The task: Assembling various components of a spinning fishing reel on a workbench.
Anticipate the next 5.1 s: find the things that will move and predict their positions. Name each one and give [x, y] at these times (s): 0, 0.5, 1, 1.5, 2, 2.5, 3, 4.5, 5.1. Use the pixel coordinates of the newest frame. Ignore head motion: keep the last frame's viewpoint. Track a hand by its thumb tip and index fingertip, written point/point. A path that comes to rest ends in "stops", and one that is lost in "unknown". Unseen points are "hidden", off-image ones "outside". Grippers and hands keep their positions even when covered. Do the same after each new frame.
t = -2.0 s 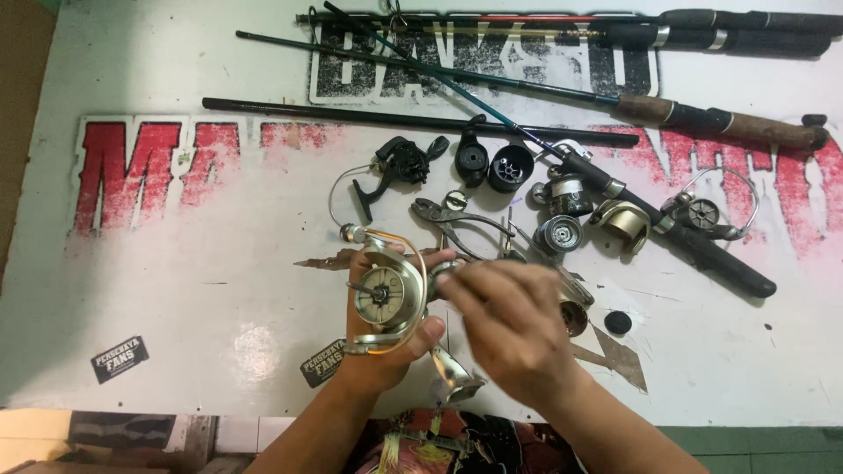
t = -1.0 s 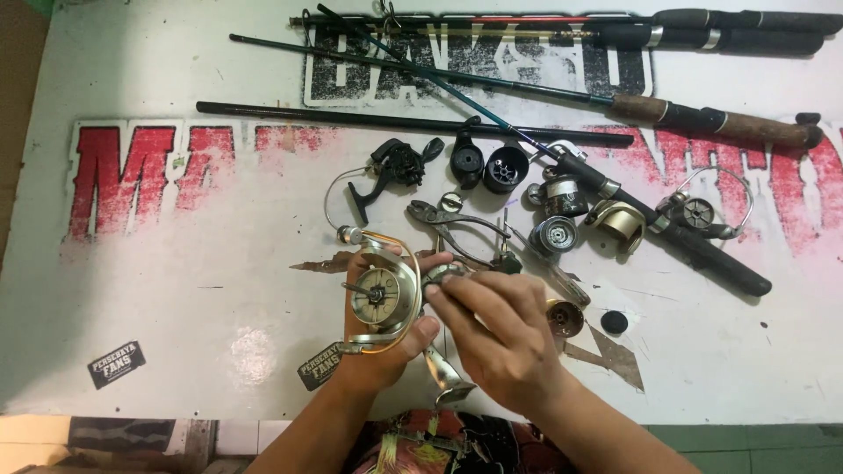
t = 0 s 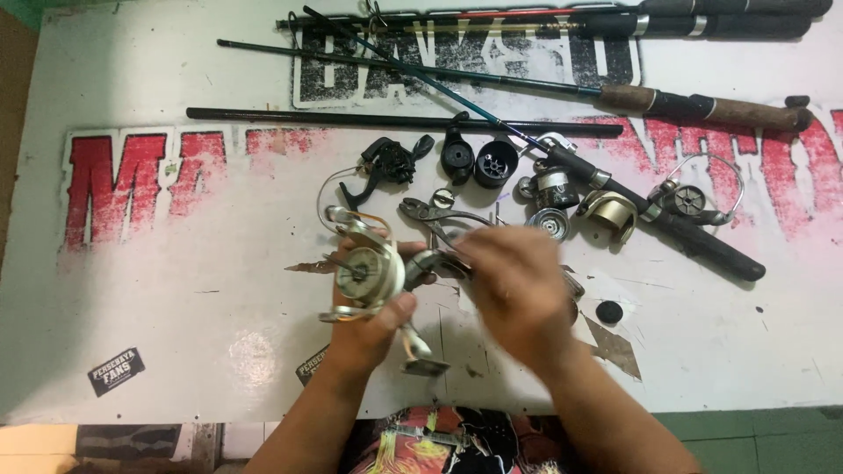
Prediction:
silver-gold spinning reel with bail and crank: [373, 274] [358, 262] [374, 274] [403, 297] [382, 284] [353, 264] [381, 278] [400, 289] [400, 292]
gray metal spool: [548, 224] [548, 224] [548, 224] [548, 224] [548, 224] [548, 224] [557, 229] [455, 297] [455, 302]
left hand: [408, 297]/[384, 238] [387, 274]/[397, 238] [416, 305]/[380, 238] [433, 343]/[417, 250] [404, 314]/[394, 245] [348, 271]/[352, 237] [405, 306]/[393, 262] [434, 314]/[424, 265] [435, 318]/[423, 266]
right hand: [479, 254]/[454, 247] [462, 298]/[457, 273] [466, 303]/[472, 276] [481, 272]/[483, 251] [532, 270]/[526, 232] [577, 242]/[580, 220] [545, 243]/[565, 210] [448, 322]/[468, 276] [446, 327]/[472, 279]

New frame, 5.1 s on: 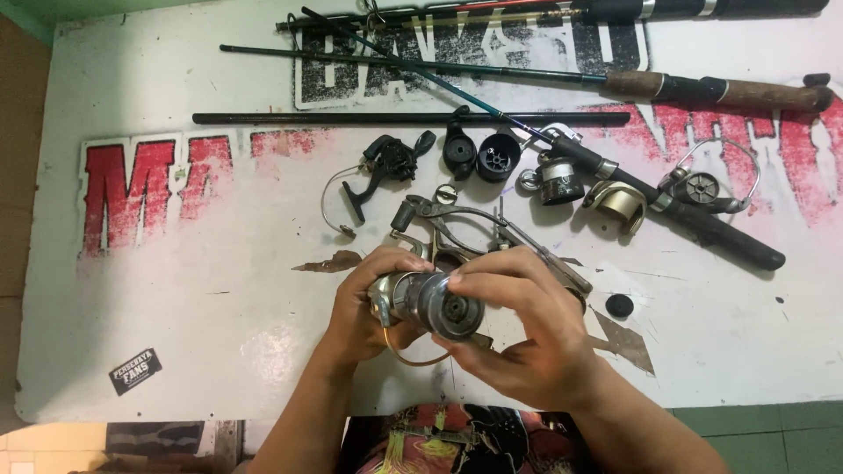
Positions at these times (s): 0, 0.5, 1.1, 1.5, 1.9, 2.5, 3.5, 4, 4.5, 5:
silver-gold spinning reel with bail and crank: [395, 296] [396, 300] [391, 298] [392, 299] [392, 296] [391, 299] [396, 293] [397, 295] [401, 285] [425, 279]
gray metal spool: [445, 307] [438, 322] [437, 316] [434, 313] [434, 310] [432, 317] [429, 313] [432, 316] [438, 282] [467, 261]
left hand: [432, 322]/[419, 269] [420, 327]/[416, 276] [424, 321]/[411, 271] [419, 324]/[414, 274] [428, 320]/[415, 272] [427, 324]/[417, 277] [424, 323]/[423, 270] [414, 329]/[423, 274] [428, 319]/[415, 245] [434, 307]/[419, 250]
right hand: [438, 332]/[460, 284] [427, 350]/[438, 290] [441, 334]/[448, 295] [434, 339]/[449, 296] [432, 339]/[444, 287] [422, 357]/[438, 293] [410, 342]/[432, 278] [408, 350]/[444, 289] [444, 311]/[458, 255] [482, 278]/[487, 213]

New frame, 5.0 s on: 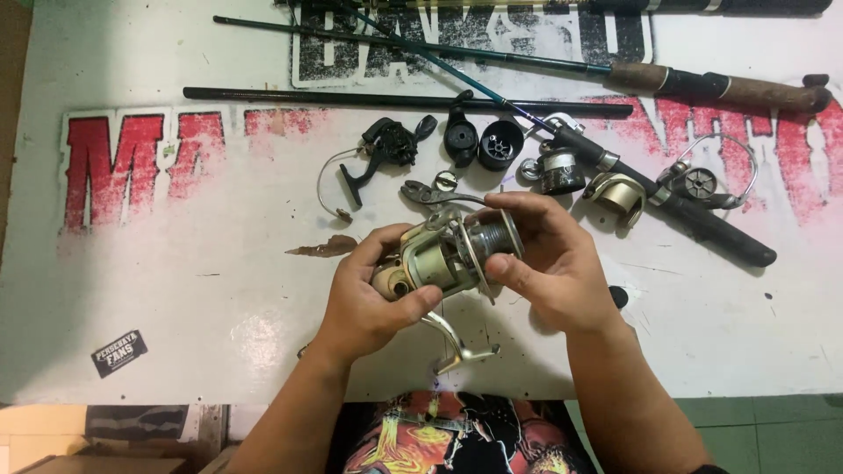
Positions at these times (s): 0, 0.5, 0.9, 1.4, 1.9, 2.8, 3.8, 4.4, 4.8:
silver-gold spinning reel with bail and crank: [424, 263] [418, 266] [358, 250] [386, 246] [391, 258] [421, 261] [420, 256] [415, 263] [411, 265]
gray metal spool: [489, 241] [502, 249] [604, 216] [569, 219] stops
black and silver spool with line: [560, 172] [560, 172] [560, 172] [558, 168] [553, 178] [504, 216] [481, 235] [483, 254] [479, 258]
left hand: [433, 292]/[418, 234] [424, 294]/[415, 238] [344, 264]/[356, 221] [386, 270]/[375, 221] [399, 287]/[381, 229] [422, 288]/[406, 233] [428, 284]/[412, 230] [425, 295]/[413, 232] [422, 300]/[414, 235]
right hand: [485, 263]/[491, 197] [474, 277]/[487, 211] [567, 242]/[586, 203] [540, 185]/[567, 144] [544, 217]/[596, 171] [542, 226]/[496, 177] [474, 267]/[494, 192] [469, 293]/[495, 222] [476, 295]/[497, 219]

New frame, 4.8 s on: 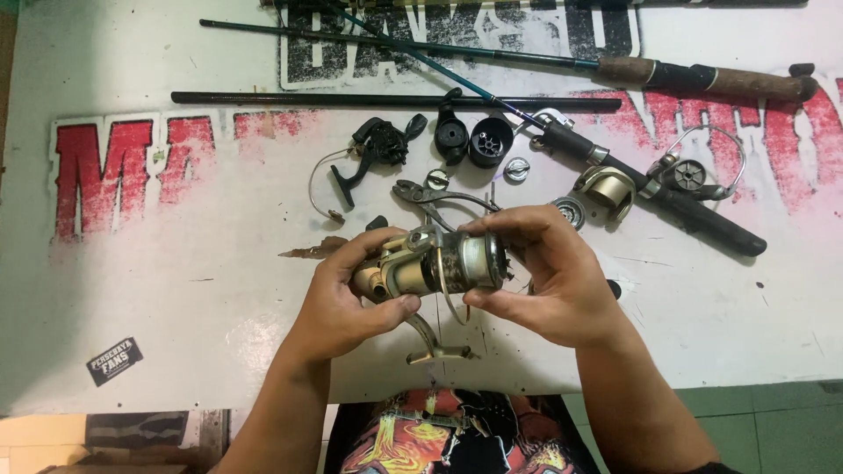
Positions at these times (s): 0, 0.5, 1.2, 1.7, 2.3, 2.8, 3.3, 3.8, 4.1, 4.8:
silver-gold spinning reel with bail and crank: [404, 269] [391, 266] [366, 273] [361, 274] stops
black and silver spool with line: [470, 262] [444, 277] [402, 301] [398, 305] [393, 306] [390, 306] [397, 299] [385, 306] [383, 306] [390, 305]
left hand: [416, 305]/[406, 238] [408, 307]/[408, 234] [363, 311]/[393, 244] [355, 311]/[388, 260] [351, 311]/[384, 260] [349, 308]/[382, 257] [356, 305]/[388, 255] [351, 293]/[387, 249] [347, 288]/[388, 247] [348, 289]/[396, 252]
right hand: [470, 299]/[489, 221] [439, 313]/[458, 238] [383, 337]/[397, 265] [369, 353]/[405, 272] [384, 333]/[388, 269] [377, 348]/[382, 270] [366, 345]/[404, 267] [366, 336]/[377, 266] [377, 333]/[380, 266] [370, 335]/[384, 280]

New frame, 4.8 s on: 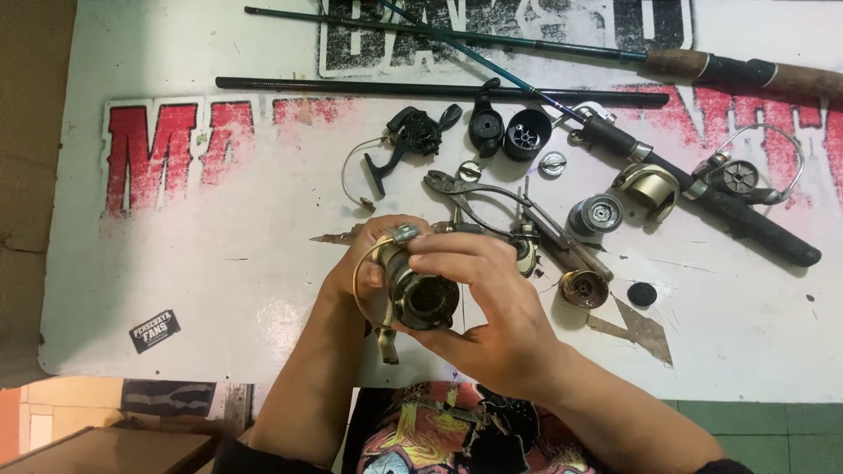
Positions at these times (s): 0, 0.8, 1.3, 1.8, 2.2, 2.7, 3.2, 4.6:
silver-gold spinning reel with bail and crank: [393, 261] [391, 259] [390, 260] [392, 257] [406, 245] [420, 262] [425, 263] [403, 260]
black and silver spool with line: [423, 291] [420, 288] [418, 290] [418, 290] [463, 248] [492, 260] [495, 263] [455, 280]
left hand: [381, 273]/[429, 240] [379, 274]/[423, 239] [376, 275]/[422, 236] [373, 283]/[419, 237] [421, 271]/[413, 212] [439, 293]/[426, 236] [437, 294]/[432, 233] [411, 294]/[425, 232]
right hand: [401, 320]/[418, 266] [419, 311]/[407, 259] [423, 314]/[405, 262] [407, 319]/[411, 261] [457, 285]/[463, 214] [482, 297]/[481, 227] [486, 296]/[484, 231] [428, 329]/[460, 244]

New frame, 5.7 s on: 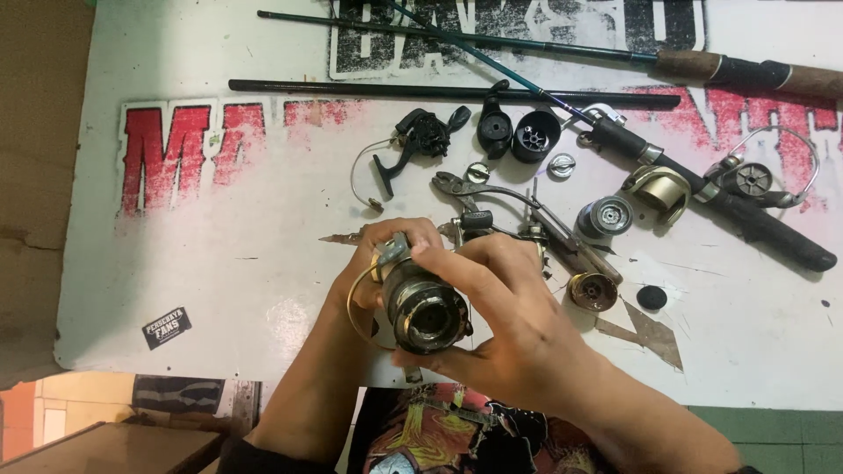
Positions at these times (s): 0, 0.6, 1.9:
right hand: [400, 360]/[423, 250] [391, 349]/[446, 272] [399, 322]/[424, 259]

